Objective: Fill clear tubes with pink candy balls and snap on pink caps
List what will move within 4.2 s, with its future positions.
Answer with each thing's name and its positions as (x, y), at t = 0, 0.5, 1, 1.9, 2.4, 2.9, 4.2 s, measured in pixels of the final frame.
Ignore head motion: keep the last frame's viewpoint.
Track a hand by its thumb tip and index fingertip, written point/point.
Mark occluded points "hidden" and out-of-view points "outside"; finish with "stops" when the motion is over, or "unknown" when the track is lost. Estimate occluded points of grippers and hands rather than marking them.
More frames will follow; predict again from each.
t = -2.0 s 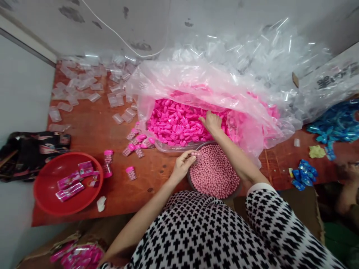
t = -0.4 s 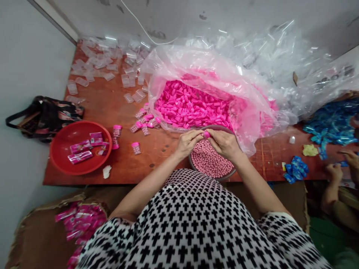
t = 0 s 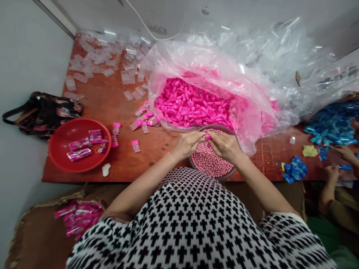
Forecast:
clear candy tube: (205, 137) (201, 131) (200, 135) (169, 129) (162, 132) hidden hidden
pink cap: (208, 137) (204, 130) (205, 133) (171, 127) (164, 130) hidden hidden
left hand: (206, 140)/(209, 136) (202, 133)/(203, 129) (200, 137)/(201, 132) (173, 128)/(172, 125) (163, 130)/(161, 127) (239, 43)/(238, 40) (290, 7)/(281, 17)
right hand: (209, 141)/(205, 132) (209, 133)/(206, 127) (215, 134)/(210, 132) (177, 122)/(171, 127) (165, 124)/(165, 129) (278, 54)/(275, 58) (322, 12)/(303, 1)

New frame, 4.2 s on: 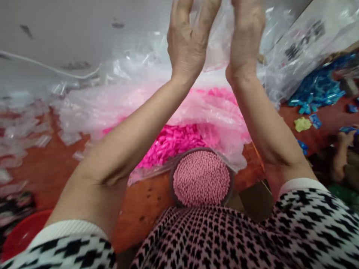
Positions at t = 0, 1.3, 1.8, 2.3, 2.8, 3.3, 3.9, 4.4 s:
handful of empty clear tubes: (220, 34) (207, 181) stops
left hand: outside/(203, 6) (200, 193)/(197, 186) (197, 190)/(197, 182) (201, 211)/(195, 196) (203, 203)/(205, 198) (207, 210)/(211, 201) (203, 202)/(194, 184) (212, 233)/(202, 193)
right hand: outside (210, 197)/(208, 188) (213, 199)/(211, 189) (202, 208)/(203, 203) (205, 199)/(208, 194) (212, 203)/(208, 190) (223, 188)/(219, 182) (211, 222)/(211, 195)

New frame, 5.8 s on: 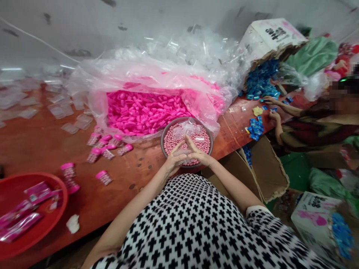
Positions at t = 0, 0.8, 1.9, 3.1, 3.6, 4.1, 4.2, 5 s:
clear candy tube: hidden hidden (177, 147) (179, 146) (182, 146) (181, 144) (179, 143) (179, 139)
left hand: (189, 156)/(187, 141) (175, 141)/(187, 139) (171, 148)/(176, 143) (176, 150)/(177, 148) (181, 147)/(182, 147) (180, 144)/(181, 143) (180, 145)/(181, 143) (177, 140)/(179, 138)
right hand: (186, 155)/(184, 135) (183, 164)/(180, 148) (177, 152)/(179, 139) (178, 150)/(180, 138) (180, 150)/(182, 138) (182, 144)/(180, 139) (182, 144)/(180, 140) (185, 144)/(186, 142)

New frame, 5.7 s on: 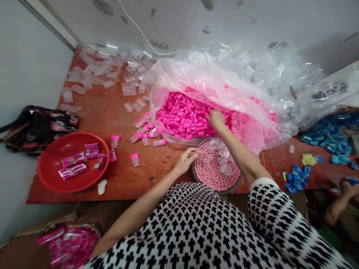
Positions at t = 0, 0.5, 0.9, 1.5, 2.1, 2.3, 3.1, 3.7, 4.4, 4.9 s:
clear candy tube: (199, 152) (197, 137) (199, 139) (204, 146) (201, 157) (199, 156) (197, 160) (172, 160) (152, 160) (152, 160)
pink cap: (209, 117) (213, 122) (204, 139) (210, 141) (204, 156) (202, 154) (201, 160) (178, 160) (158, 161) (158, 161)
clear candy tube: hidden hidden hidden hidden hidden hidden hidden (211, 142) (208, 166) (208, 165)
left hand: (199, 156)/(199, 152) (196, 140)/(196, 136) (198, 141)/(196, 140) (201, 152)/(202, 147) (198, 163)/(201, 158) (193, 163)/(196, 156) (191, 168)/(196, 162) unknown
right hand: (207, 116)/(208, 114) (215, 120)/(216, 119) (206, 143)/(205, 139) (210, 148)/(208, 139) (200, 169)/(199, 164) (202, 166)/(198, 159) (195, 165)/(193, 163) (209, 135)/(209, 135) (209, 168)/(212, 165) (209, 172)/(206, 165)

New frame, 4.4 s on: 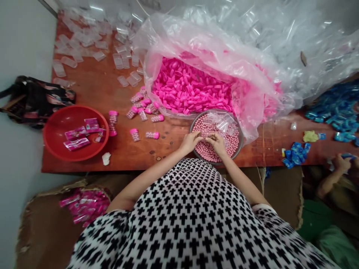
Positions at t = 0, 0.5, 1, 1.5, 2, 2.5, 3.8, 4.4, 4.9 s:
clear candy tube: (204, 137) (203, 134) (200, 130) (191, 122) (198, 118) (201, 122) (192, 124) (197, 131) (196, 130)
pink cap: hidden hidden hidden (204, 96) (204, 115) (207, 120) (197, 122) (200, 130) (202, 129)
left hand: (202, 138)/(203, 134) (203, 136)/(205, 135) (196, 127)/(198, 127) (188, 117)/(191, 116) (195, 115)/(195, 113) (197, 125)/(199, 121) (191, 125)/(194, 120) (195, 132)/(198, 129) (194, 128)/(197, 125)
right hand: (205, 139)/(208, 137) (204, 140)/(202, 135) (206, 128)/(206, 126) (201, 96)/(202, 94) (201, 114)/(200, 109) (203, 126)/(205, 119) (209, 131)/(205, 124) (200, 128)/(197, 128) (202, 118)/(194, 126)

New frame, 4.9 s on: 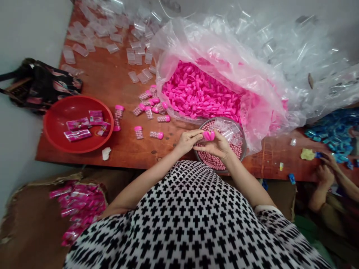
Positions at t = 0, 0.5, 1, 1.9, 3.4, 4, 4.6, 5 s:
clear candy tube: (203, 136) (203, 136) (174, 127) (149, 126) stops
pink cap: (208, 135) (207, 135) (180, 125) (156, 127) stops
clear candy tube: hidden hidden (216, 139) (213, 140) (204, 116) (209, 131) stops
pink cap: hidden hidden hidden hidden (223, 105) (215, 133) (211, 130) (211, 130)
left hand: (204, 136)/(206, 132) (203, 133)/(205, 132) (176, 128)/(178, 123) (211, 142)/(213, 139) (203, 117)/(205, 116) (208, 126)/(208, 124) (207, 133)/(209, 128) (207, 133)/(210, 129)
right hand: (213, 127)/(204, 133) (208, 129)/(205, 133) (221, 132)/(216, 134) (213, 146)/(214, 138) (222, 104)/(224, 102) (215, 135)/(216, 130) (214, 132)/(209, 126) (212, 135)/(208, 127)

